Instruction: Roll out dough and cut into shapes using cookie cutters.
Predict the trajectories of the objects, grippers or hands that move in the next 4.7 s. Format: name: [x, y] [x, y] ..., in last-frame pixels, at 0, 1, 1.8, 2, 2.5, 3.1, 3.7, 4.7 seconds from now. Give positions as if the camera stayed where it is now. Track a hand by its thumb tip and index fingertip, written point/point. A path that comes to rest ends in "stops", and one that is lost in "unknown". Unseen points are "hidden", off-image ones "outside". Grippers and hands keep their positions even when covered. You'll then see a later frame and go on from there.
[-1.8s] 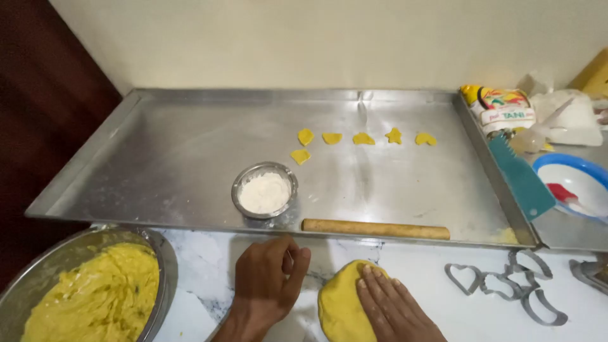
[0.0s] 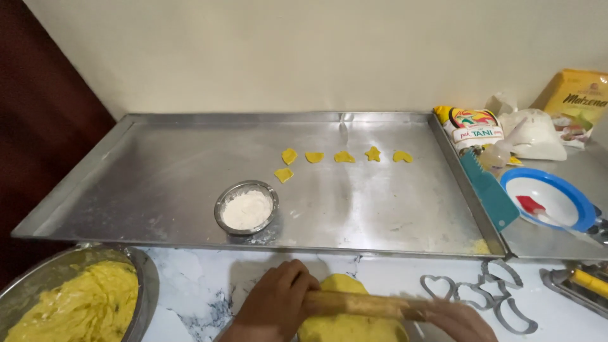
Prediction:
wooden rolling pin: [366, 305] outside [344, 332] outside [346, 284] outside [352, 307] [345, 329]
left hand: [315, 305]/[312, 286] outside/[305, 298] [317, 317]/[301, 264] outside/[301, 326] [345, 252]/[296, 188] outside/[297, 323] [349, 301]/[303, 225] outside/[293, 277]
right hand: [422, 328]/[424, 303] outside/[387, 314] [384, 338]/[386, 283] outside [372, 246]/[383, 201] outside [375, 293]/[377, 243] outside/[386, 303]

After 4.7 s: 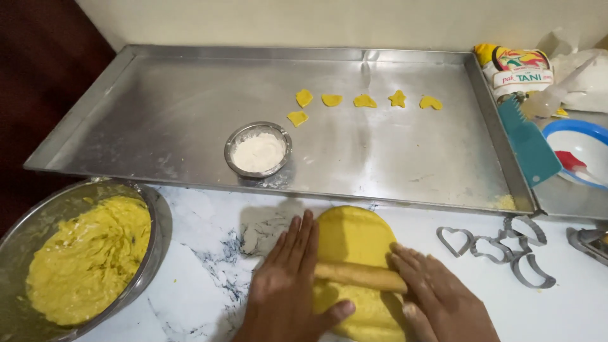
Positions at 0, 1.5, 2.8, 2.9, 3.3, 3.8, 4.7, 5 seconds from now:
wooden rolling pin: [356, 276] [359, 220] [362, 311] [356, 297] [362, 250] [359, 231] [359, 301] [359, 330]
left hand: [351, 304]/[307, 223] [359, 191]/[318, 130] unknown
right hand: [404, 298]/[401, 254] [388, 188]/[407, 144] [402, 327]/[406, 286] [400, 327]/[404, 283] [393, 236]/[402, 191] [391, 186]/[401, 147] [408, 317]/[404, 269] [410, 333]/[410, 310]

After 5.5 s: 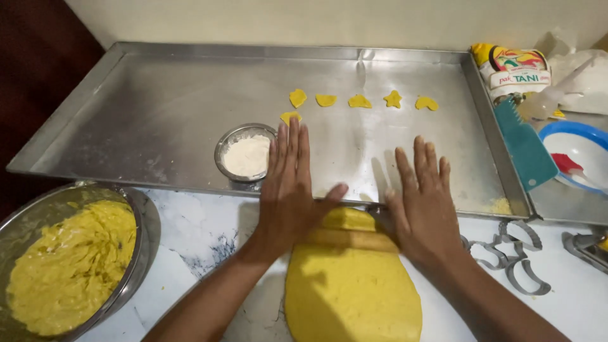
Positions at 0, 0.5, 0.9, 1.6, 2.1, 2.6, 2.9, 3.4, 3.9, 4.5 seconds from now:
wooden rolling pin: [348, 240] [348, 252] [348, 313] [348, 319] [349, 237] [352, 256] [351, 280] [352, 333] [350, 321] [355, 232]
left hand: [349, 191]/[300, 130] [343, 215]/[294, 150] [325, 334]/[302, 267] [305, 322]/[305, 278] [343, 181]/[299, 128] [353, 223]/[305, 158] [352, 296]/[309, 217] outside/[316, 316] unknown
right hand: [387, 195]/[401, 153] [383, 223]/[401, 176] [404, 338]/[397, 291] [391, 337]/[391, 295] [389, 185]/[405, 146] [387, 216]/[404, 174] [392, 268]/[401, 216] outside/[408, 312] [402, 328]/[411, 291] [388, 168]/[400, 130]

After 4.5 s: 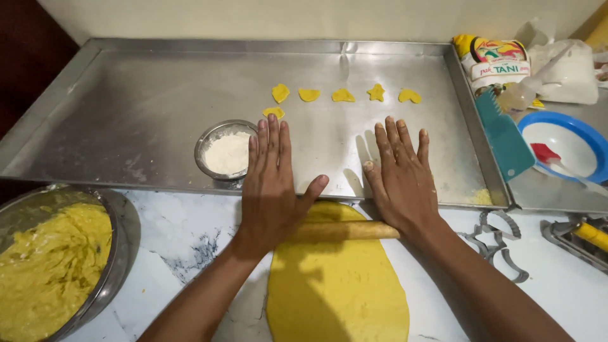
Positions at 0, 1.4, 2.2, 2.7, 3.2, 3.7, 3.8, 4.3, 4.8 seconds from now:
wooden rolling pin: [336, 231] [348, 333] [346, 235] [324, 309] [326, 341] [328, 257] [327, 245] [326, 257] [322, 329]
left hand: [328, 177]/[279, 125] [317, 339]/[317, 314] [339, 185]/[302, 122] outside/[288, 265] outside/[283, 332] [328, 237]/[291, 164] [325, 209]/[292, 146] [322, 234]/[298, 168] outside/[277, 316]
right hand: [368, 165]/[379, 126] [394, 335]/[398, 310] [379, 184]/[391, 143] [359, 341]/[368, 285] [373, 324]/[366, 326] [355, 220]/[367, 170] [360, 198]/[373, 153] [362, 225]/[381, 179] [355, 329]/[360, 302]

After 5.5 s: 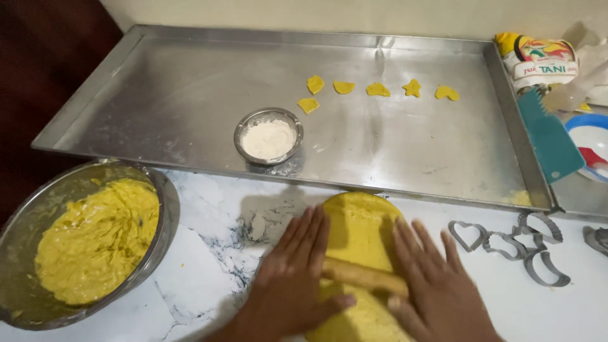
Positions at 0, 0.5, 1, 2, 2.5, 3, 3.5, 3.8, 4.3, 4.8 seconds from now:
wooden rolling pin: [359, 276] [365, 226] [359, 217] [357, 305] [367, 231] [366, 233] [367, 285] [366, 318] [359, 341] [371, 246]
left hand: [355, 298]/[321, 216] [368, 187]/[324, 130] [362, 173]/[324, 117] unknown
right hand: [384, 300]/[398, 235] [394, 192]/[401, 157] [398, 167]/[415, 131] [408, 326]/[410, 295] [392, 186]/[406, 139] [398, 173]/[417, 136] [404, 274]/[418, 223] [410, 333]/[416, 281] [409, 331]/[412, 318] [411, 204]/[426, 156]

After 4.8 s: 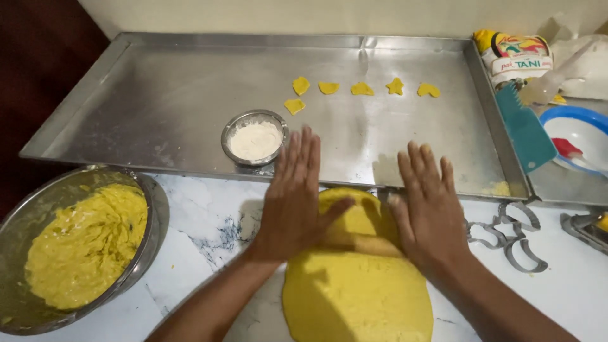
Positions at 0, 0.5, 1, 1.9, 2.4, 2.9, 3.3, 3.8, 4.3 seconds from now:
wooden rolling pin: [353, 243] [350, 252] [348, 328] [350, 253] [348, 236] [345, 225] [348, 291] [347, 239] [349, 206]
left hand: [354, 208]/[312, 141] [347, 216]/[305, 156] [308, 319]/[309, 297] [357, 239]/[314, 165] [361, 220]/[316, 151] [349, 192]/[309, 135] [317, 306]/[305, 257] [352, 232]/[307, 165] [347, 153]/[305, 104]
right hand: [391, 201]/[403, 155] [386, 211]/[401, 169] [394, 328]/[394, 314] [376, 223]/[398, 171] [371, 208]/[392, 161] [378, 185]/[397, 147] [394, 310]/[403, 272] [380, 221]/[396, 177] [392, 154]/[410, 120]

